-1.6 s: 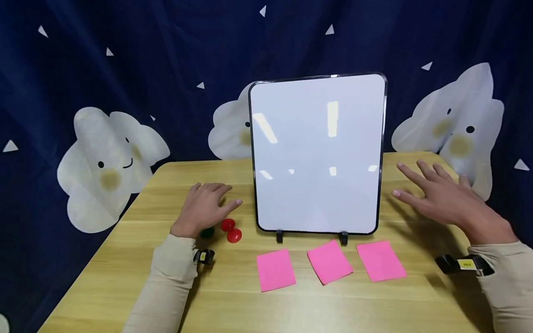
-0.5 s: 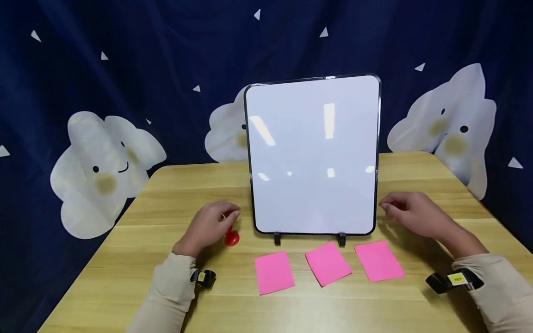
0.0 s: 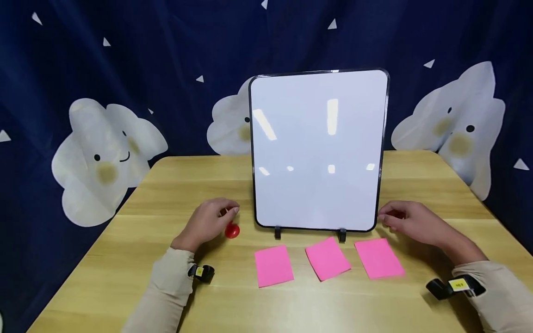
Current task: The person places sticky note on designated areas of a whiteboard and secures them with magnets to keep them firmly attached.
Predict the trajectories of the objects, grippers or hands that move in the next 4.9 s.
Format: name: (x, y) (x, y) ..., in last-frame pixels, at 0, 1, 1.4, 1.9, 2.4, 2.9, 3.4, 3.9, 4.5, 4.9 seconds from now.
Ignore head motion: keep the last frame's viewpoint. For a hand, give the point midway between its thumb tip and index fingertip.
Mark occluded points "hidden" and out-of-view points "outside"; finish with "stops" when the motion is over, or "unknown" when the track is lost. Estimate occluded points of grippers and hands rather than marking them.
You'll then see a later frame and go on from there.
pink sticky note: (379, 258) (379, 258) (378, 257) (378, 254) (377, 251) (371, 243) (370, 239) (369, 224) (370, 218) (366, 195)
left hand: (236, 210) (232, 220) (230, 223) (231, 224) stops
right hand: (380, 220) (382, 242) (381, 243) (384, 243) (384, 238) (378, 228) (377, 224) (384, 213) (379, 204) (378, 184)

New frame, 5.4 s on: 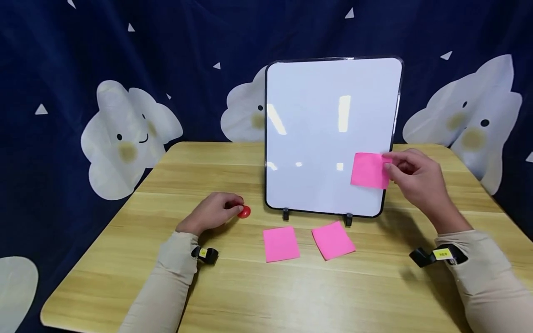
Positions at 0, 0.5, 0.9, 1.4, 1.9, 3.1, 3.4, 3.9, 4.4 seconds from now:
red round magnet: (244, 212) (244, 212) (244, 212) (244, 212) (243, 211) (243, 205) (241, 205) (247, 193) (263, 186)
left hand: (241, 208) (241, 208) (241, 209) (244, 213) (243, 215) (242, 209) (243, 208) (248, 199) (264, 191)

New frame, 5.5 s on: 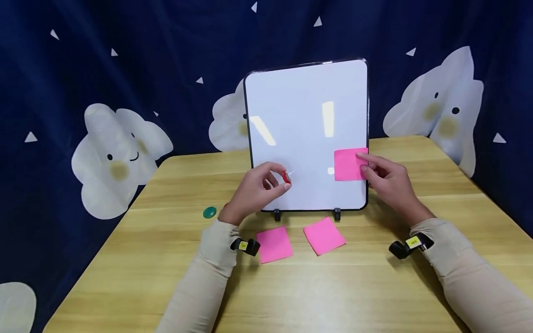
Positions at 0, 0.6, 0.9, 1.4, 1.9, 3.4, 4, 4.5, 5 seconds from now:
red round magnet: (286, 178) (309, 172) (319, 171) (327, 164) (336, 157) (350, 148) stops
left hand: (287, 181) (310, 174) (319, 172) (329, 166) (340, 158) (350, 148) stops

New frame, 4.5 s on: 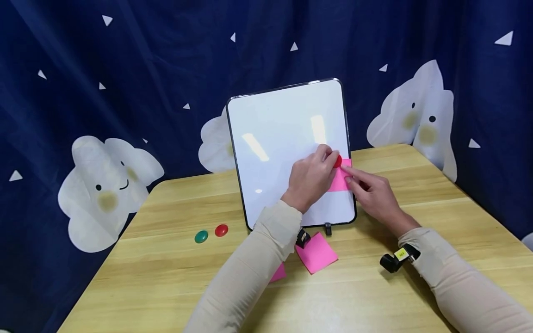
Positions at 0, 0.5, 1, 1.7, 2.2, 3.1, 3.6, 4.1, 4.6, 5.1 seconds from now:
left hand: (336, 159) (335, 162) (328, 168) (300, 192) (285, 201) (260, 205) (242, 207) (227, 210) (220, 218) (219, 225)
right hand: (344, 175) (344, 175) (349, 170) (360, 174) (351, 179) (319, 212) (312, 226) (310, 238) (311, 241) (314, 243)

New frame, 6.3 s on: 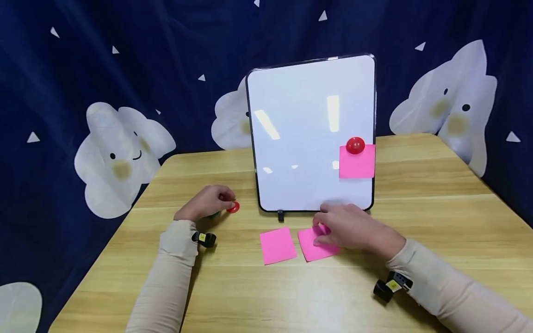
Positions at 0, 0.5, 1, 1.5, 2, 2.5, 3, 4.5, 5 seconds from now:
pink sticky note: (318, 242) (318, 240) (315, 238) (318, 242) (324, 252) (312, 246) (310, 234) (310, 216) (313, 204)
right hand: (316, 242) (316, 234) (317, 242) (310, 233) (314, 237) (314, 231) (317, 221) (319, 205) (323, 194)

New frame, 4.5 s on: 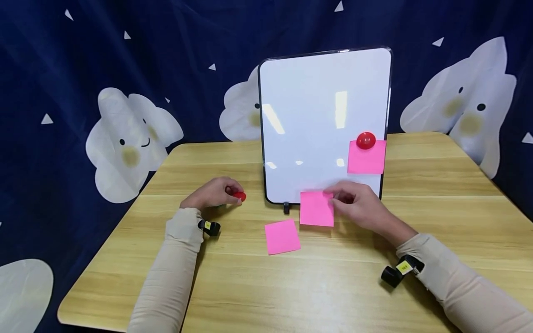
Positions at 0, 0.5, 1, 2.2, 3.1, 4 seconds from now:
pink sticky note: (316, 209) (320, 197) (327, 175) (329, 161) (329, 156) (331, 156)
right hand: (326, 199) (331, 188) (337, 164) (339, 153) stops

